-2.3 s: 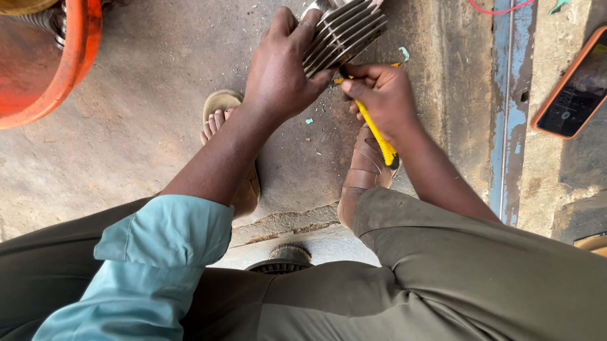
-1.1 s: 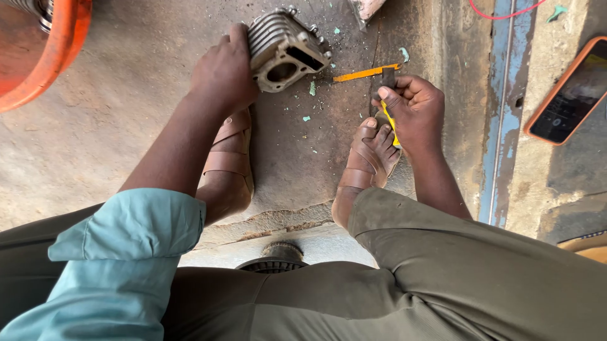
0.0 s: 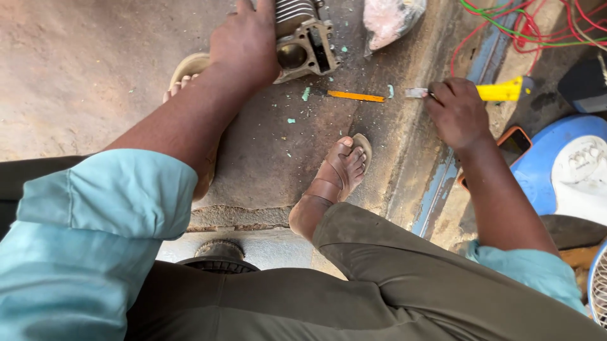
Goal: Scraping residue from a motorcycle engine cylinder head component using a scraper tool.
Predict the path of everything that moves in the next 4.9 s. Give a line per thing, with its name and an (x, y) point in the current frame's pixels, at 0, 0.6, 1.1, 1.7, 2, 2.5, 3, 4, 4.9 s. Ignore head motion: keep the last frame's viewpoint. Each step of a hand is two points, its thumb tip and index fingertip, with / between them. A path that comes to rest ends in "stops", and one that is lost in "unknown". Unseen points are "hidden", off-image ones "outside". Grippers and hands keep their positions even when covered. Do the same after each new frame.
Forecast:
finned metal engine cylinder: (299, 40) (303, 40) (307, 38) (307, 34) (306, 38) (307, 31) (307, 31) (273, 2) outside
yellow utility knife: (484, 92) (516, 113) (456, 97) (506, 116) (510, 125) (488, 132) (569, 206) (330, 76) (357, 83)
left hand: (263, 64)/outside (264, 54)/(262, 18) (271, 53)/(267, 21) (269, 52)/(267, 20) (270, 60)/outside (250, 58)/outside (251, 44)/outside outside (303, 14)/outside
right hand: (429, 107)/(427, 99) (457, 119)/(456, 117) (442, 80)/(448, 77) (447, 82)/(455, 81) (459, 92)/(465, 89) (461, 137)/(464, 125) (454, 211)/(456, 200) (311, 61)/(315, 45) (312, 34)/(314, 32)

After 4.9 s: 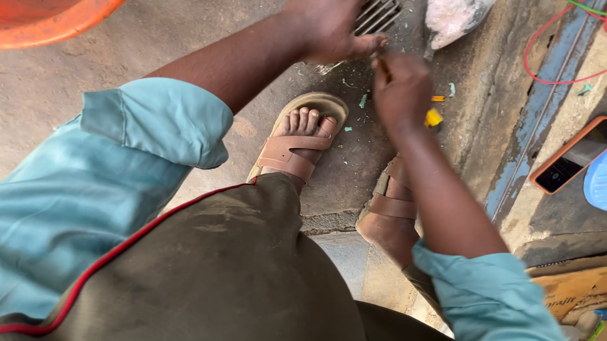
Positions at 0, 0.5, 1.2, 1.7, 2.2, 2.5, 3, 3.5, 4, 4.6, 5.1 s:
finned metal engine cylinder: (368, 23) (359, 31) (362, 21) (367, 17) (361, 9) outside (360, 7) (359, 9) (364, 4) stops
yellow utility knife: (425, 108) (431, 106) (413, 114) (409, 112) (374, 100) (370, 94) (420, 79) (449, 53) (508, 39) (413, 55) (455, 31)
left hand: (380, 45)/(366, 12) (357, 75)/(360, 13) outside outside outside outside outside outside outside outside outside
right hand: (379, 59)/(381, 58) (375, 62)/(380, 60) (377, 52)/(381, 46) (376, 50)/(379, 46) (357, 53)/(358, 46) (364, 43)/(365, 40) (452, 34)/(445, 13) (463, 17)/(445, 3) outside outside outside

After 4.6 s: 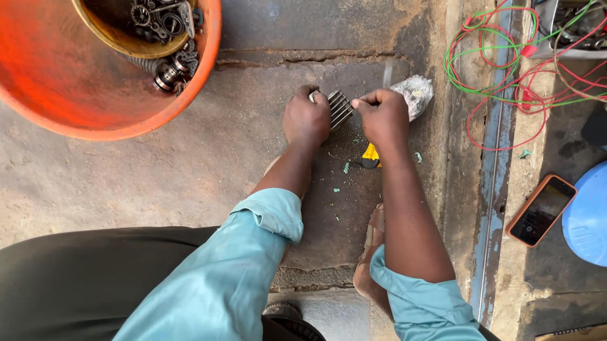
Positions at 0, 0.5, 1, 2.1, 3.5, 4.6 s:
yellow utility knife: (373, 144) (394, 128) (436, 103) (422, 121) (412, 130) (407, 118)
right hand: (353, 104)/(360, 107) (388, 93)/(382, 93) (416, 114)/(413, 100) (365, 118)/(367, 114) (368, 125)/(363, 124) (356, 126)/(356, 127)

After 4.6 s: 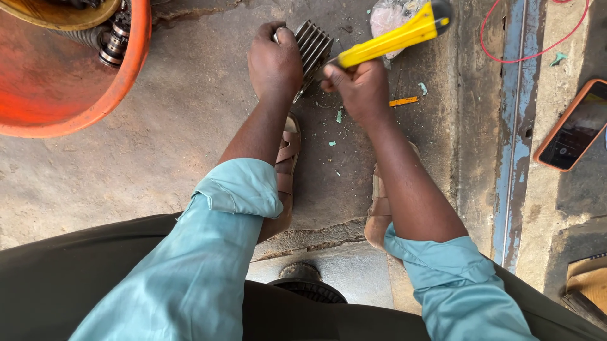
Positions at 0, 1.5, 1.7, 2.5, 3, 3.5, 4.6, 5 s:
yellow utility knife: (387, 43) (396, 42) (396, 58) (381, 89) (400, 65) (362, 10) (369, 18) (363, 15)
right hand: (327, 67)/(328, 68) (338, 57)/(340, 58) (337, 61)/(343, 58) (344, 65)/(341, 65) (351, 53)/(351, 57) (335, 45)/(345, 36) (337, 44)/(343, 43) (333, 42)/(338, 41)

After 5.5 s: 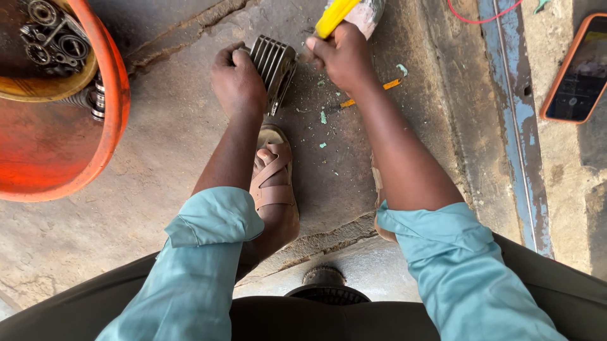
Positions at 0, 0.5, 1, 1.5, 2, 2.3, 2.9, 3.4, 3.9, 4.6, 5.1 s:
finned metal engine cylinder: (273, 70) (273, 68) (272, 69) (272, 67) (273, 73) (274, 72) (273, 67) (271, 68) (270, 64) (227, 138) (227, 138)
yellow utility knife: (336, 13) (335, 12) (323, 15) (335, 16) (331, 17) (317, 14) (328, 32) (333, 21) (348, 70) (369, 43) (409, 76)
left hand: (237, 53)/(240, 44) (238, 53)/(241, 45) (238, 53)/(241, 45) (237, 53)/(241, 44) (240, 57)/(242, 48) (240, 54)/(243, 46) (240, 50)/(240, 44) (238, 52)/(240, 44) (240, 41)/(235, 51) (79, 136)/(36, 74) (199, 115)/(193, 96)
right hand: (306, 42)/(308, 40) (306, 46)/(311, 43) (302, 43)/(305, 44) (308, 39)/(308, 40) (307, 47)/(308, 48) (290, 49)/(296, 52) (289, 75)/(294, 72) (286, 65)/(291, 64) (289, 81)/(295, 81) (321, 69)/(334, 69) (359, 65)/(361, 79)

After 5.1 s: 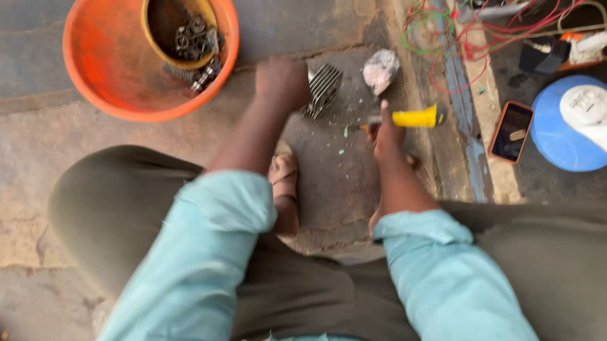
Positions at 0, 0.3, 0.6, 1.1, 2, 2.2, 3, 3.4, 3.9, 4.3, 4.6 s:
finned metal engine cylinder: (322, 90) (315, 74) (314, 72) (319, 85) (312, 75) (318, 96) stops
yellow utility knife: (410, 118) (381, 111) (369, 93) (388, 102) (376, 112) (379, 101) (345, 95) (345, 75) (339, 82) stops
left hand: (297, 88)/(295, 80) (302, 106)/(290, 84) (317, 107)/(295, 91) (313, 98)/(306, 75) (303, 87)/(289, 50) (311, 97)/(302, 61) (312, 112)/(305, 74) stops
right hand: (382, 105)/(380, 115) (352, 104)/(353, 105) (340, 82)/(339, 79) (356, 88)/(352, 80) (345, 105)/(347, 100) (346, 95)/(346, 88) (321, 93)/(324, 88) (320, 84)/(323, 80) (315, 87)/(318, 83) (321, 90)/(327, 88) (321, 88)/(325, 84)

